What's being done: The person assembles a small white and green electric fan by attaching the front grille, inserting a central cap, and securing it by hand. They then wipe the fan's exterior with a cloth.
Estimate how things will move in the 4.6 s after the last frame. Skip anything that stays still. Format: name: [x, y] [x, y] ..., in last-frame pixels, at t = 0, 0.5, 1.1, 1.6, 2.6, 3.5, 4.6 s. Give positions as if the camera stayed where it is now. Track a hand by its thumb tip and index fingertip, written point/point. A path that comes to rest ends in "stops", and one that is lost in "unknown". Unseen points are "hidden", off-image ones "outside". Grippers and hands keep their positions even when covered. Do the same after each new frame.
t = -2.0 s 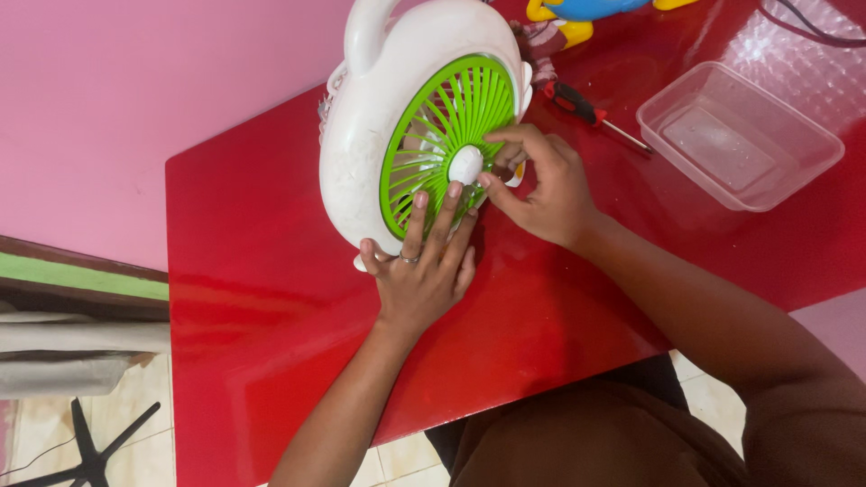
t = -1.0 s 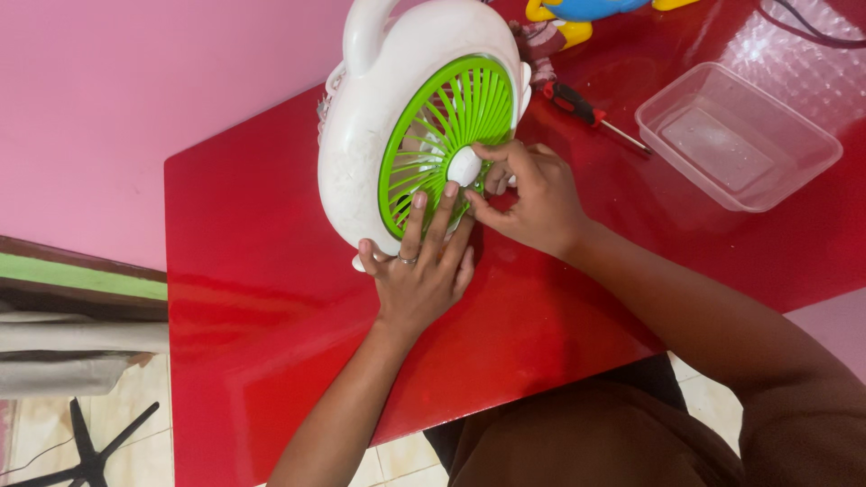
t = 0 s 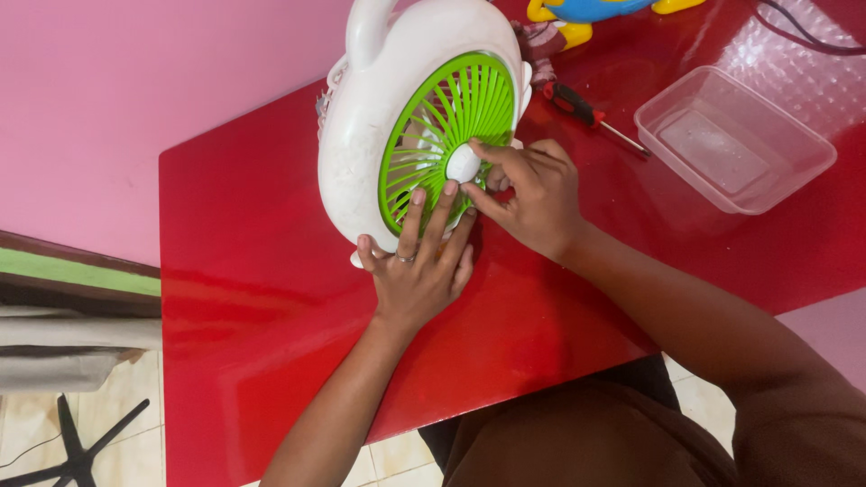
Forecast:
small white electric fan: [419, 134] [424, 135] [428, 129] [420, 136] [438, 146] [439, 151] [417, 158]
round green fan grille: [447, 143] [449, 148] [461, 140] [452, 145] [464, 169] [458, 172] [425, 190]
white central cap: [463, 164] [464, 167] [480, 156] [471, 160] [476, 190] [468, 196] [431, 216]
left hand: [465, 241]/[466, 208] [408, 223]/[333, 199] [440, 235]/[351, 207] [425, 235]/[342, 201] [410, 237]/[338, 206] [389, 229]/[319, 191] [423, 220]/[281, 200]
right hand: [466, 186]/[473, 145] [466, 185]/[474, 145] [476, 178]/[494, 136] [460, 176]/[481, 168] [461, 197]/[504, 184] [487, 185]/[520, 195] [466, 202]/[535, 86]

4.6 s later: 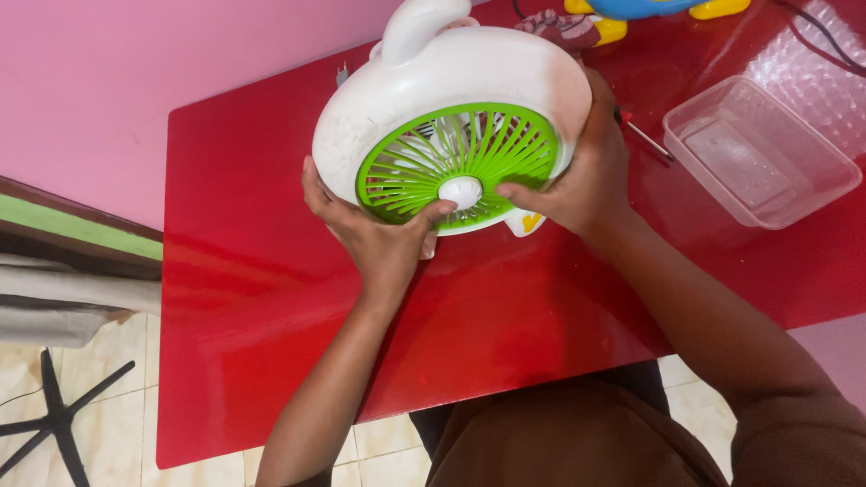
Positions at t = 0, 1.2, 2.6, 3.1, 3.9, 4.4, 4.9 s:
small white electric fan: [453, 133] [470, 123] stops
round green fan grille: [457, 166] [506, 142] stops
white central cap: [460, 193] [518, 162] stops
left hand: [450, 198]/[306, 160] [458, 222]/[383, 180] [461, 221]/[392, 170] [458, 221]/[389, 172] [458, 222]/[390, 168] stops
right hand: [496, 184]/[587, 69] [507, 178]/[532, 142] [506, 170]/[532, 155] [512, 179]/[538, 148] [511, 168]/[535, 165] [508, 176]/[538, 157] [510, 179]/[541, 159]

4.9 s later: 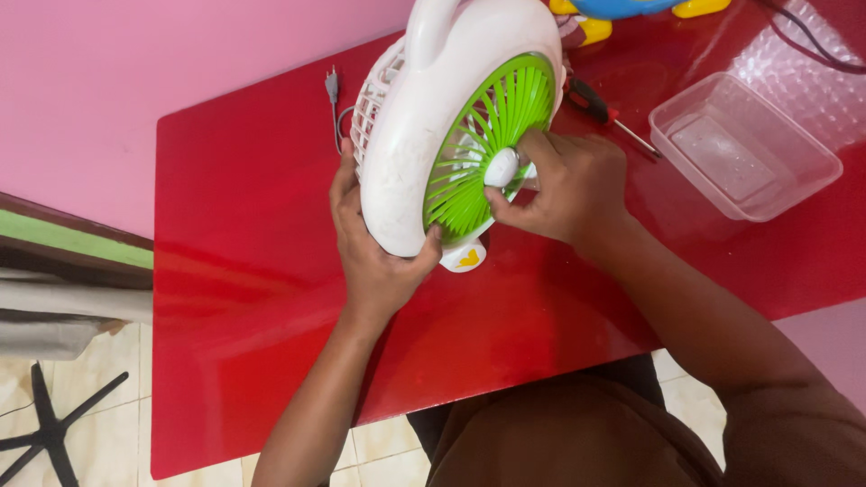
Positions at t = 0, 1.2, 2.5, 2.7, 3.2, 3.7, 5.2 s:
round green fan grille: [489, 149] [488, 149] [489, 154] [489, 155] [488, 155] [489, 159] [471, 170]
white central cap: [502, 168] [501, 168] [500, 172] [501, 171] [500, 169] [498, 179] [481, 191]
left hand: [442, 229]/[371, 172] [439, 229]/[371, 172] [436, 230]/[373, 170] [436, 230]/[375, 173] [435, 232]/[374, 172] [428, 228]/[363, 160] [388, 225]/[342, 167]
right hand: [493, 183]/[523, 162] [495, 185]/[524, 163] [486, 186]/[518, 164] [486, 185]/[520, 172] [492, 176]/[509, 201] [536, 145]/[552, 169] [537, 164]/[542, 149]

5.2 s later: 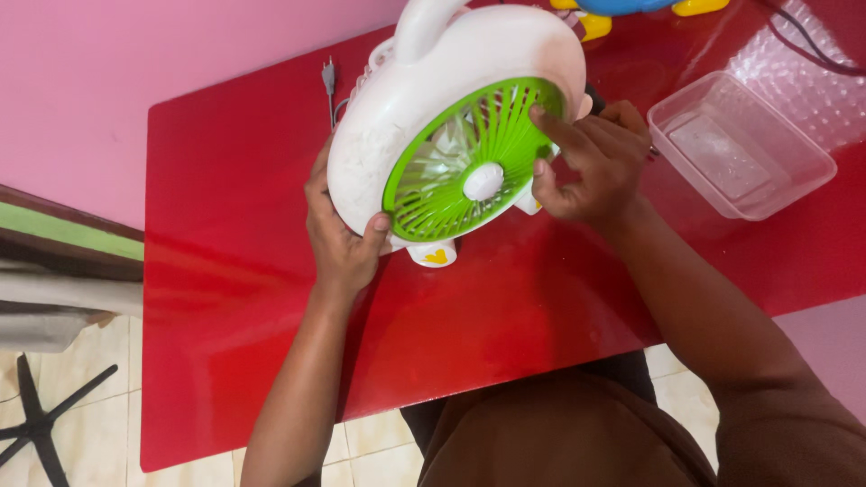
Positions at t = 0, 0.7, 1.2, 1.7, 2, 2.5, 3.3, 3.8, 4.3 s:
small white electric fan: [457, 133] [452, 131] [421, 118] [422, 114] [423, 115] [422, 118] [425, 119] [445, 116] [455, 113]
round green fan grille: [474, 160] [469, 158] [439, 137] [442, 134] [443, 134] [442, 138] [444, 141] [481, 131] [491, 127]
white central cap: [483, 181] [477, 183] [452, 160] [453, 158] [453, 158] [453, 161] [456, 163] [497, 146] [505, 140]
left hand: [388, 213]/[342, 153] [383, 207]/[331, 152] [335, 210]/[312, 146] [345, 204]/[312, 146] [345, 203]/[312, 145] [344, 203]/[315, 146] [351, 205]/[316, 146] [438, 221]/[366, 180] [451, 215]/[375, 136]
right hand: [540, 156]/[546, 141] [571, 116]/[588, 67] [514, 169]/[515, 122] [496, 204]/[501, 170] [511, 175]/[528, 88] [481, 288]/[503, 276] [474, 248]/[498, 242] [498, 162]/[520, 132] [497, 153]/[513, 111]

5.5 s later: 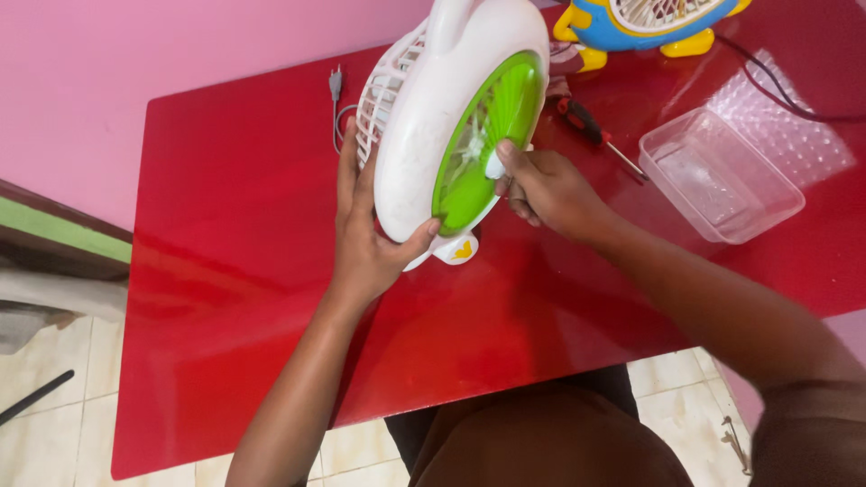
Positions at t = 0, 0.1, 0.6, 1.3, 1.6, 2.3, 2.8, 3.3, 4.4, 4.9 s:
left hand: [439, 221]/[383, 134] [439, 222]/[384, 137] [439, 223]/[388, 136] [434, 221]/[383, 134] [432, 219]/[380, 131] [423, 219]/[365, 129] [428, 221]/[384, 133] stops
right hand: [498, 149]/[504, 192] [503, 145]/[503, 193] [493, 180]/[527, 158] [485, 179]/[517, 166] [491, 183]/[526, 157] [493, 190]/[523, 169] [485, 187]/[523, 178] [489, 174]/[521, 174] [525, 186]/[543, 118] [530, 299]/[545, 294]

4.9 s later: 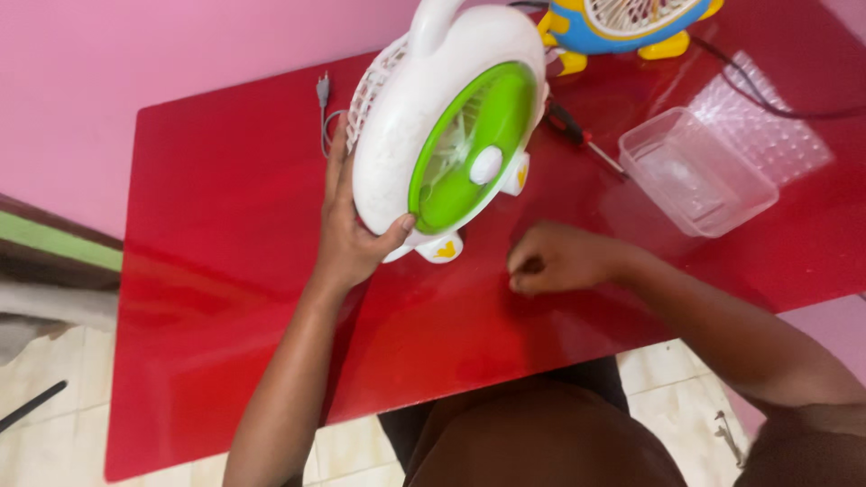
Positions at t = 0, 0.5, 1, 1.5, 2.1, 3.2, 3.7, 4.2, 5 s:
white central cap: [486, 165] [487, 161] [487, 158] [489, 155] [487, 163] [486, 157] [491, 146] stops
left hand: [416, 215]/[370, 130] [418, 217]/[370, 130] [417, 215]/[371, 127] [416, 216]/[367, 130] [420, 217]/[373, 131] [433, 218]/[382, 139] stops
right hand: [519, 289]/[533, 284] [522, 211]/[520, 174] [523, 195]/[530, 170] [521, 262]/[537, 255] [489, 193]/[513, 154] [485, 163]/[498, 151] [477, 170]/[495, 150] [480, 162]/[492, 159] [489, 157]/[493, 172]

